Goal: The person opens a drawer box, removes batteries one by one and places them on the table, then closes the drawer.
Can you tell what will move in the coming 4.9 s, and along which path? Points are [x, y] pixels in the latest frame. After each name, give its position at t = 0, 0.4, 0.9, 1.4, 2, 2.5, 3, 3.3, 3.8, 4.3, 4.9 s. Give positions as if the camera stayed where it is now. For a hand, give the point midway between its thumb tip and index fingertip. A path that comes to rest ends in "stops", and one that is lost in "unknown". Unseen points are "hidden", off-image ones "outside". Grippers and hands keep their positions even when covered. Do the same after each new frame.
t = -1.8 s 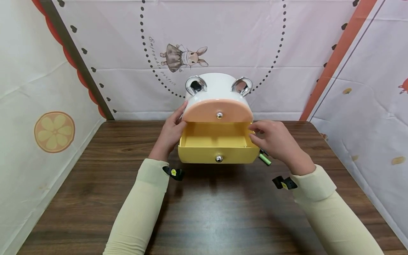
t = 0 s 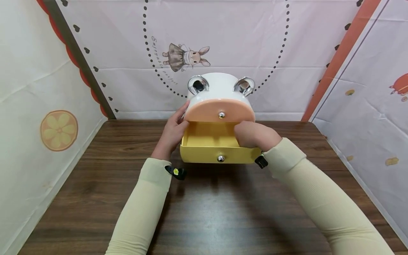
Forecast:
copper-pink battery: hidden hidden hidden hidden hidden [235, 139] [237, 136] [239, 136] [243, 135] [247, 136] [253, 134]
right hand: [242, 140] [242, 141] [241, 141] [236, 138] [237, 139] [236, 138] [233, 141] [234, 140] [238, 139] [242, 139] [248, 135]

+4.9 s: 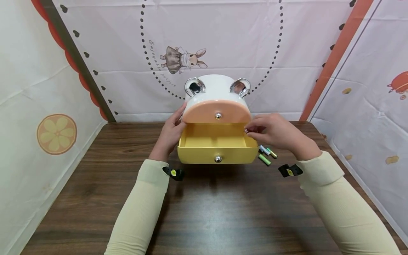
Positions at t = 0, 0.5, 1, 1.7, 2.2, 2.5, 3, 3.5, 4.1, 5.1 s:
copper-pink battery: [249, 133] [253, 133] [262, 133] [272, 140] [275, 147] [276, 152] [275, 158] [276, 160] [272, 160] [272, 161]
right hand: [243, 135] [248, 134] [258, 132] [267, 138] [271, 146] [271, 150] [271, 155] [271, 157] stops

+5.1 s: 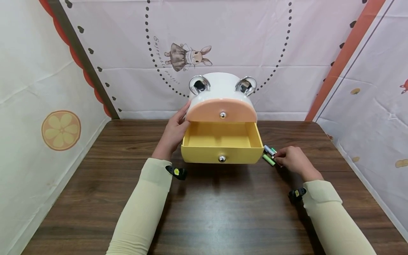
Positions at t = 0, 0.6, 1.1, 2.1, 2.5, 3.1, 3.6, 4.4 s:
right hand: [273, 159] [275, 154] [274, 147] [264, 131] [255, 132] [241, 134] [234, 138] [230, 144]

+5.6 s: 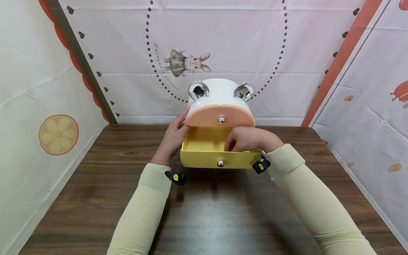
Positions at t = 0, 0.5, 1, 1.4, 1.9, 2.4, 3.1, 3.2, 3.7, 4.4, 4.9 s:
dark blue battery: hidden hidden hidden hidden hidden [232, 146] [235, 144] [236, 144] [243, 144] [253, 143] [262, 145]
right hand: [226, 156] [224, 159] [227, 158] [227, 153] [227, 152] [233, 148] [230, 146] [231, 147] [236, 144] [248, 143] [257, 143]

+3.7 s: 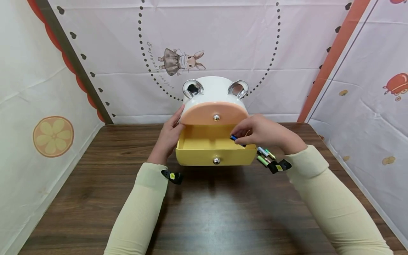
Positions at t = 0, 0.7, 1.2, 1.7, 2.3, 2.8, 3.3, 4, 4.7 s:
dark blue battery: [238, 141] [247, 141] [256, 141] [263, 143] [267, 147] [271, 151] [274, 153] [277, 159] [279, 163]
right hand: [230, 141] [242, 140] [251, 140] [259, 141] [263, 145] [266, 148] [269, 152] [273, 157] [274, 161]

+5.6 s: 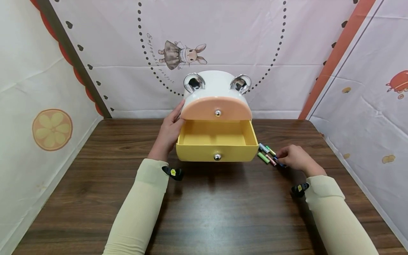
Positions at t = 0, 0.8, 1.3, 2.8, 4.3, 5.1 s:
right hand: [275, 160] [275, 160] [276, 159] [265, 155] [223, 160] [216, 163]

